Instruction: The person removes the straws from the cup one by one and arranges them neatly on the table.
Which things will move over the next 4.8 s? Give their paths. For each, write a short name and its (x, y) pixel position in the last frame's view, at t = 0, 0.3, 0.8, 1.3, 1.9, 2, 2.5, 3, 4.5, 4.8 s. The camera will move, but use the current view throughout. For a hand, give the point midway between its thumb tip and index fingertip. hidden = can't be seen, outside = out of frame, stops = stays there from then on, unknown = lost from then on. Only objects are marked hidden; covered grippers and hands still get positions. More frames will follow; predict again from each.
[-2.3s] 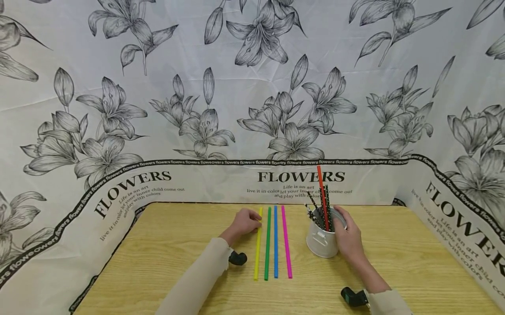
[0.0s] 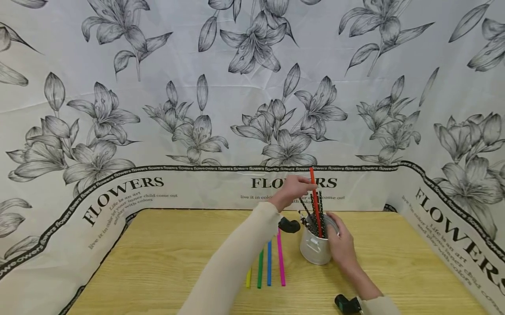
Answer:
red-orange plastic straw: (316, 207) (312, 193) (278, 161) (234, 181) (226, 218) (227, 222) (229, 240) (234, 245) (239, 249) (239, 250)
left hand: (322, 185) (316, 170) (275, 136) (238, 155) (237, 191) (238, 195) (241, 211) (247, 218) (252, 227) (253, 227)

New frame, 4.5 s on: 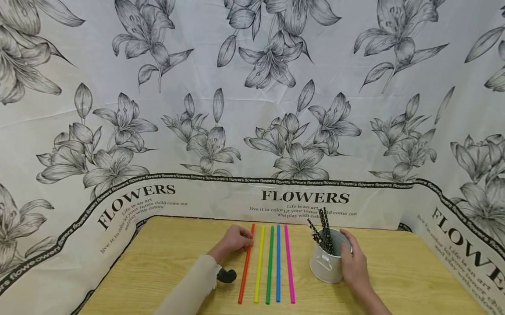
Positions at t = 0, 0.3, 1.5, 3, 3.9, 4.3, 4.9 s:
left hand: (261, 240) (262, 240) (262, 240) (260, 244) (294, 235) (315, 240) (328, 241)

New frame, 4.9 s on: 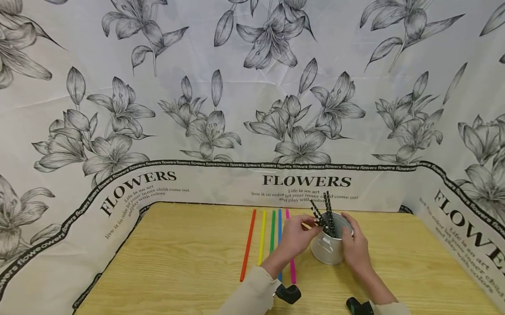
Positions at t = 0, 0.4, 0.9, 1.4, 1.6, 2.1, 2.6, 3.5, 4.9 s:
thin plain black straw: (322, 229) (321, 226) (298, 208) (254, 207) (245, 210) (236, 222) (237, 227) stops
left hand: (329, 225) (325, 220) (296, 199) (263, 182) (255, 187) (250, 201) (250, 209) (252, 216) (254, 216)

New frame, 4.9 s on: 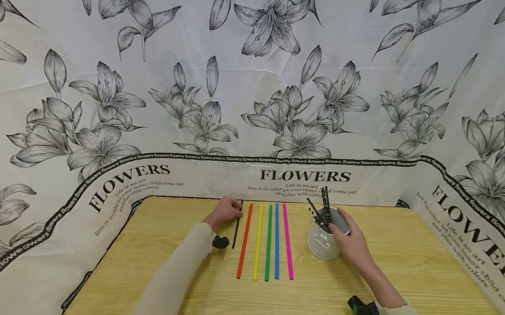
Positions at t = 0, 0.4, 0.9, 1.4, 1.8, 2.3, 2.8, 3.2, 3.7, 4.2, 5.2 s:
black and white striped straw: hidden hidden hidden hidden hidden hidden (323, 228) (321, 219) (314, 209) (294, 202) (237, 217)
left hand: (251, 211) (251, 209) (252, 206) (285, 213) (308, 218) (322, 215) (329, 217) (326, 206) (316, 193) (296, 176) (251, 197)

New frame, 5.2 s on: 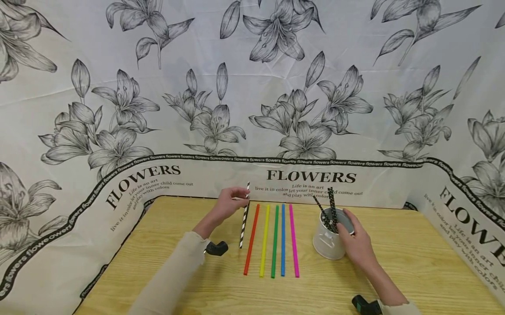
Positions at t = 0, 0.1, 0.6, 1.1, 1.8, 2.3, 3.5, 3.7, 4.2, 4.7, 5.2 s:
black and white striped straw: (245, 216) (242, 216) (236, 221) stops
left hand: (258, 197) (255, 198) (249, 204) (246, 206) (248, 209) (248, 210) (248, 210) (248, 209) (252, 209) (289, 218) (329, 228)

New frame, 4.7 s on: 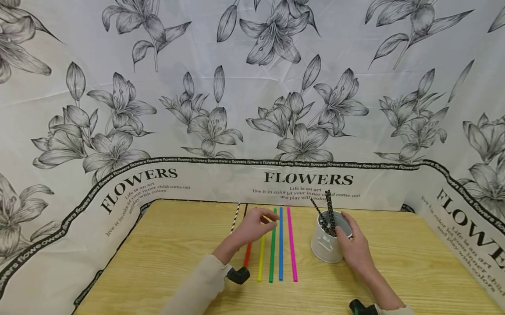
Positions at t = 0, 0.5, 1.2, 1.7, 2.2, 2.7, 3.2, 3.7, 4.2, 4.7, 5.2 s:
black straw with small pale pattern: hidden hidden (333, 231) (319, 214) (266, 185) (240, 198) (227, 206) (222, 219) (221, 224) stops
left hand: (287, 220) (327, 230) (339, 226) (318, 198) (277, 167) (256, 175) (245, 184) (239, 196) (238, 204) (239, 207) (238, 210)

